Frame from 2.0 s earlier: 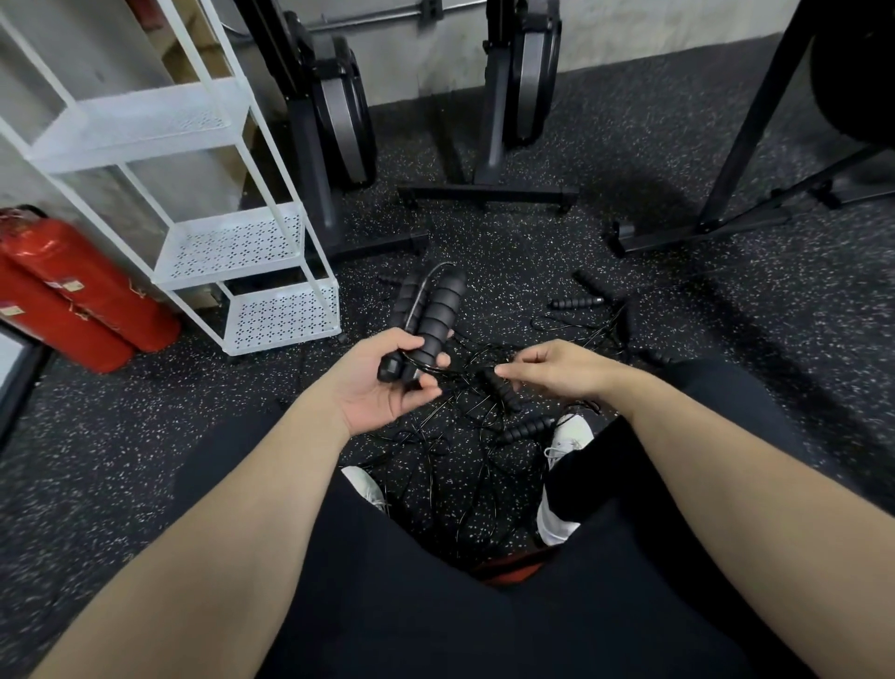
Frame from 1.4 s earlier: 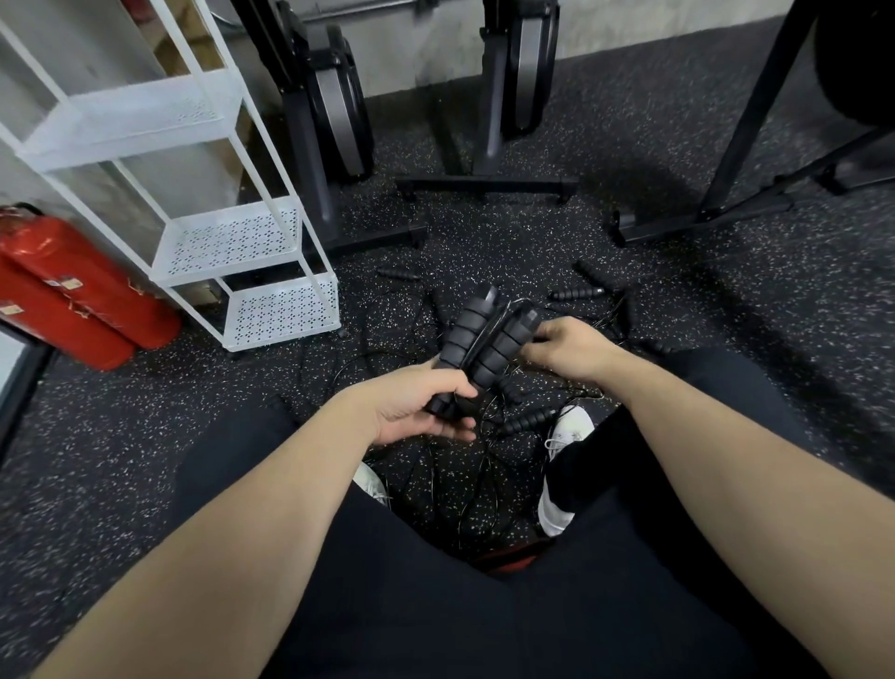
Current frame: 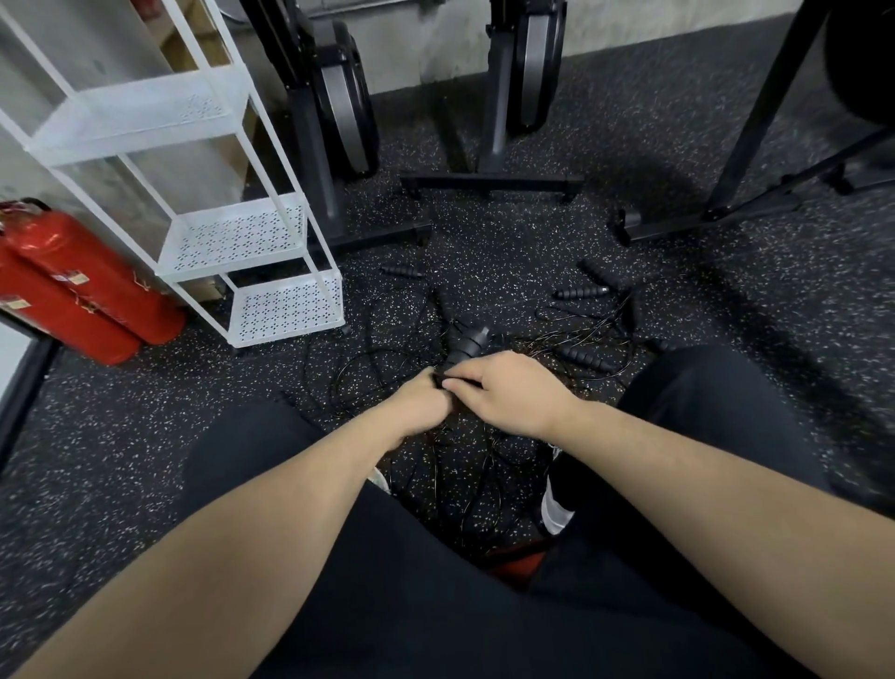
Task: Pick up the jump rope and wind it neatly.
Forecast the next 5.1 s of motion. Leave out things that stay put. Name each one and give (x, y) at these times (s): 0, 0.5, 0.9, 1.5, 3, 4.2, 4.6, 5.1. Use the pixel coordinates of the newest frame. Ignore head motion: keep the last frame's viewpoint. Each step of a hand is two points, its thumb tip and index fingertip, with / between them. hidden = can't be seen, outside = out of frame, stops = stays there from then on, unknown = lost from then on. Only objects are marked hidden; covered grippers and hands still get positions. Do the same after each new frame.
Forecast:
black jump rope with foam handles: (459, 357) (439, 340) (439, 327) (467, 329) (462, 383) (444, 331) (490, 370) (497, 434)
left hand: (456, 391)/(452, 374) (453, 368)/(440, 349) (456, 382)/(452, 352) (460, 378)/(480, 362) (460, 412)/(445, 413) (450, 385)/(460, 377) (459, 439)/(475, 428) (457, 455)/(471, 418)
right hand: (446, 379)/(442, 383) (461, 355)/(470, 387) (479, 357)/(496, 385) (491, 368)/(518, 390) (457, 372)/(459, 366) (496, 358)/(517, 382) (500, 386)/(514, 385) (481, 384)/(503, 405)

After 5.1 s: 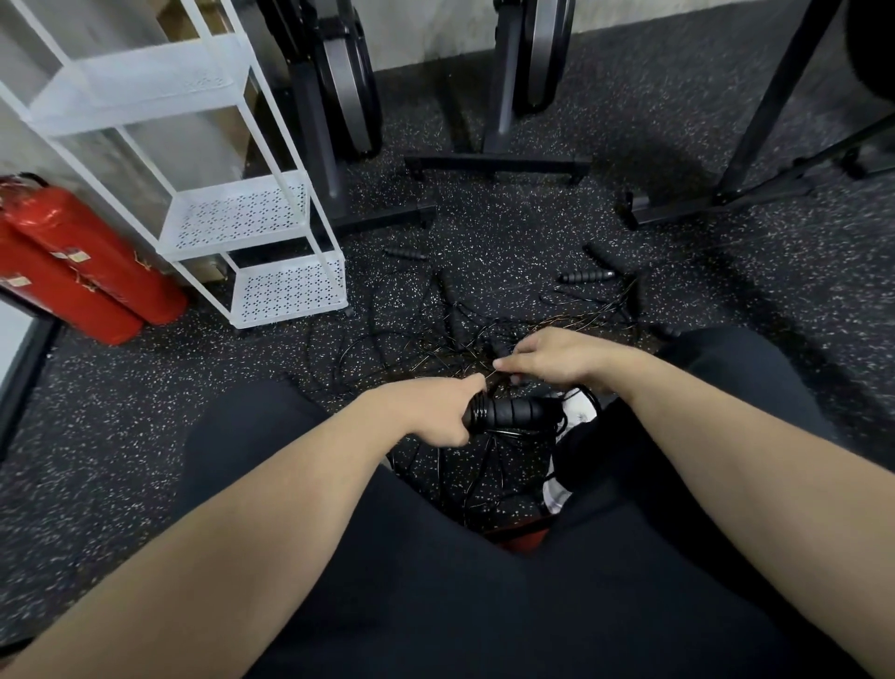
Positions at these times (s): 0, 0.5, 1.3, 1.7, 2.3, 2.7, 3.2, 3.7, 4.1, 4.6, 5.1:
black jump rope with foam handles: (503, 413) (459, 378) (438, 303) (450, 304) (505, 402) (497, 407) (452, 332) (428, 303) (459, 309) (500, 367) (497, 397)
left hand: (463, 433)/(477, 397) (442, 403)/(470, 350) (447, 366)/(449, 325) (450, 366)/(464, 352) (459, 438)/(497, 391) (450, 422)/(493, 368) (444, 375)/(447, 328) (442, 362)/(442, 328) (457, 384)/(484, 349) (467, 434)/(501, 375) (454, 426)/(487, 345)
right hand: (488, 362)/(510, 384) (470, 372)/(471, 369) (501, 331)/(497, 356) (517, 326)/(511, 350) (509, 381)/(520, 377) (490, 378)/(501, 379) (478, 325)/(483, 330) (500, 324)/(502, 358) (523, 337)/(515, 364) (527, 347)/(543, 351) (499, 340)/(508, 362)

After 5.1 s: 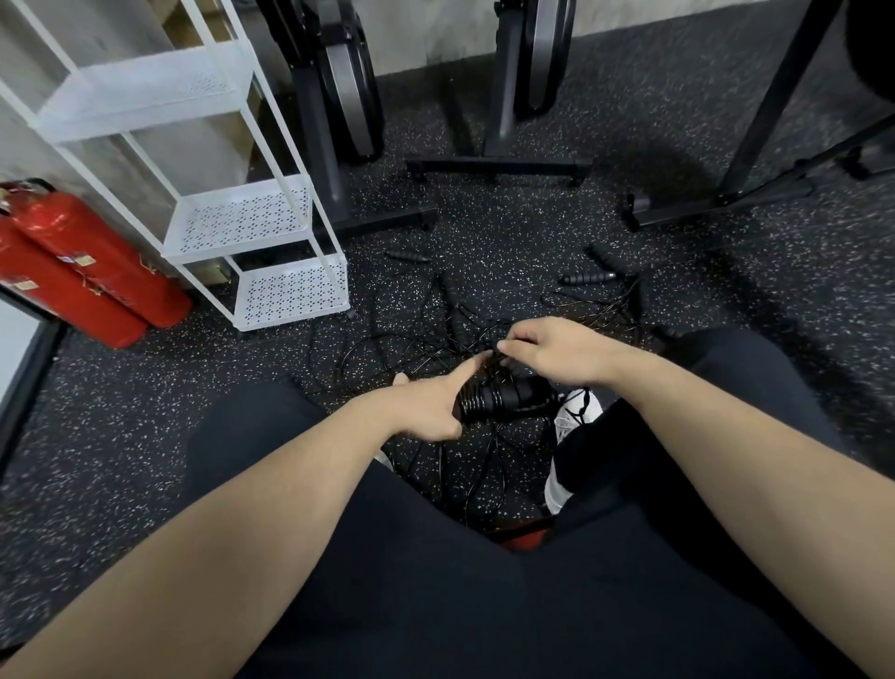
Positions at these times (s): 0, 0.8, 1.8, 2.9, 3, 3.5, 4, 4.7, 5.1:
black jump rope with foam handles: (496, 398) (451, 323) (457, 339) (480, 387) (478, 384) (464, 346) (470, 317) (487, 349) (477, 367)
left hand: (454, 426)/(487, 346) (451, 381)/(449, 316) (448, 400)/(471, 383) (498, 414)/(488, 343) (494, 406)/(485, 347) (479, 357)/(462, 329) (475, 325)/(460, 305) (471, 319)/(514, 358) (490, 321)/(495, 333)
right hand: (498, 340)/(507, 362) (464, 341)/(472, 325) (508, 332)/(507, 347) (488, 359)/(499, 382) (489, 361)/(487, 376) (491, 331)/(500, 358) (493, 324)/(512, 334) (485, 321)/(496, 339) (475, 319)/(486, 318)

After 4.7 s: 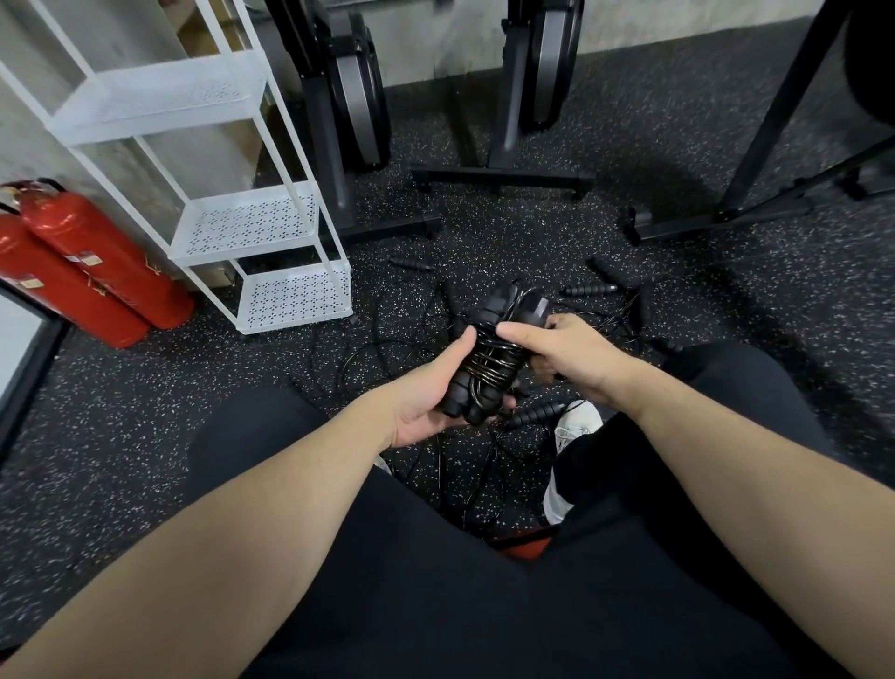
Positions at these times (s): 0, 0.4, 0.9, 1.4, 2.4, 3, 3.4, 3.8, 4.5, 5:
black jump rope with foam handles: (492, 357) (482, 375) (439, 318) (458, 326) (471, 344) (477, 351) (476, 351) (484, 354) (482, 376) (484, 368)
left hand: (477, 327)/(519, 367) (496, 330)/(500, 341) (462, 318)/(443, 313) (480, 326)/(463, 315) (492, 321)/(475, 308) (467, 299)/(475, 316) (469, 309)/(472, 318) (478, 307)/(479, 314) (490, 326)/(480, 344) (498, 314)/(484, 329)
right hand: (492, 329)/(501, 348) (482, 327)/(492, 326) (525, 323)/(519, 362) (515, 301)/(497, 300) (501, 292)/(512, 274) (498, 303)/(524, 292) (503, 304)/(505, 304) (525, 316)/(529, 320) (510, 332)/(502, 323) (501, 326)/(497, 313)

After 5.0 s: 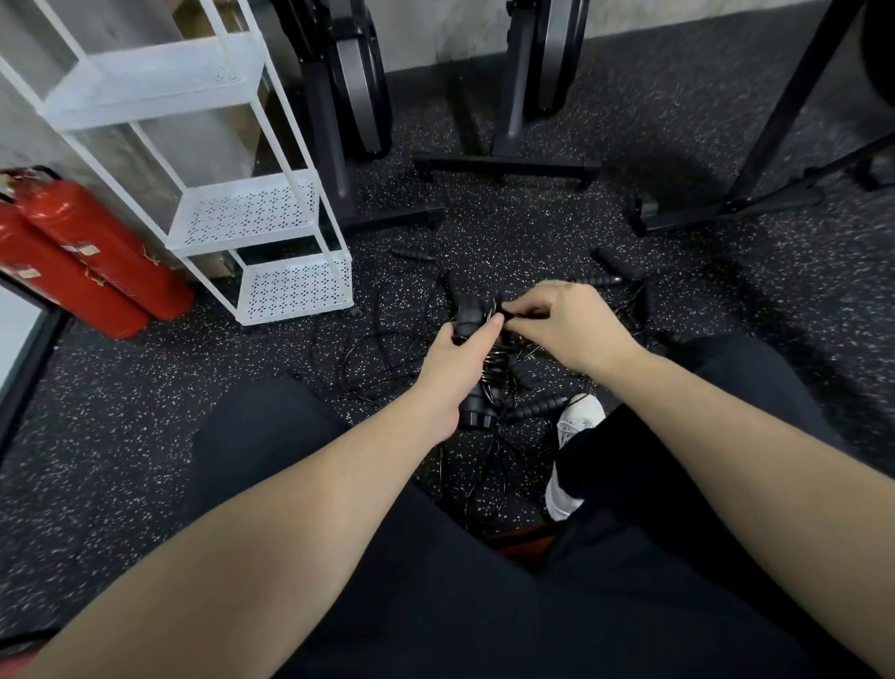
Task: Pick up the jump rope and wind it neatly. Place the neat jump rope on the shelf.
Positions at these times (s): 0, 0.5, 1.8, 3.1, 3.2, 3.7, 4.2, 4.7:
black jump rope with foam handles: (488, 363) (486, 355) (487, 329) (431, 221) (412, 180) outside outside outside
left hand: (503, 308)/(489, 322) (479, 314)/(487, 316) (496, 319)/(481, 319) (400, 188)/(418, 197) (377, 162)/(383, 150) outside outside outside
right hand: (506, 320)/(502, 306) (508, 311)/(503, 299) (493, 312)/(494, 307) (408, 222)/(439, 192) (393, 180)/(411, 169) outside outside outside

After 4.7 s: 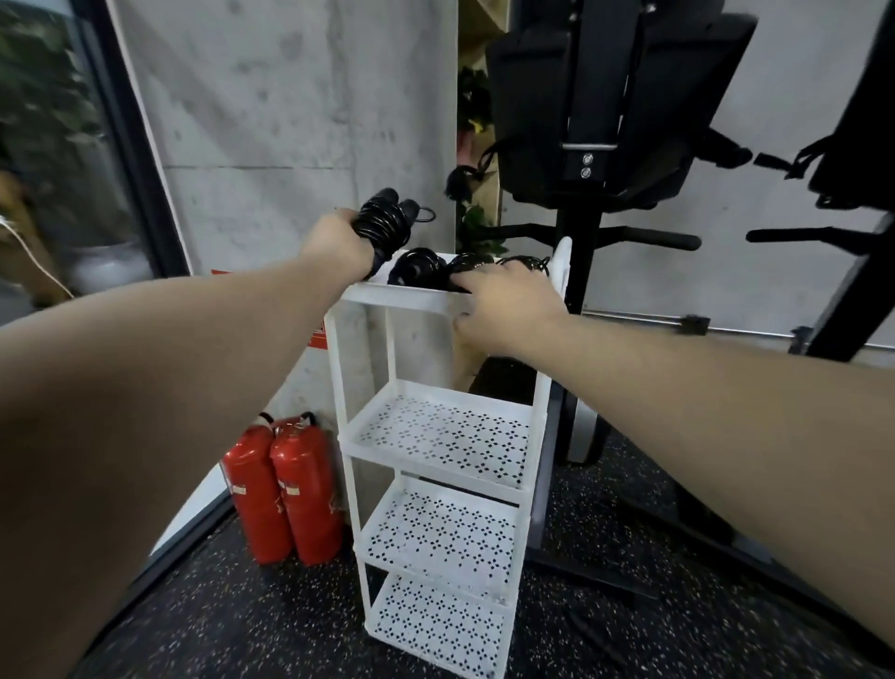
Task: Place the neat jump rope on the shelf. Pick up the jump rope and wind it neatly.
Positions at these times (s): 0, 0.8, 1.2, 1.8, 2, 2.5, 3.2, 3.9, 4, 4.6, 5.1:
black jump rope with foam handles: (382, 228) (369, 268) (369, 268) hidden hidden hidden hidden hidden hidden hidden hidden
left hand: (363, 243)/(365, 221) (471, 330)/(466, 352) outside outside outside outside outside outside outside outside outside
right hand: (461, 313)/(453, 280) (521, 417)/(499, 371) outside outside outside outside outside outside outside outside outside

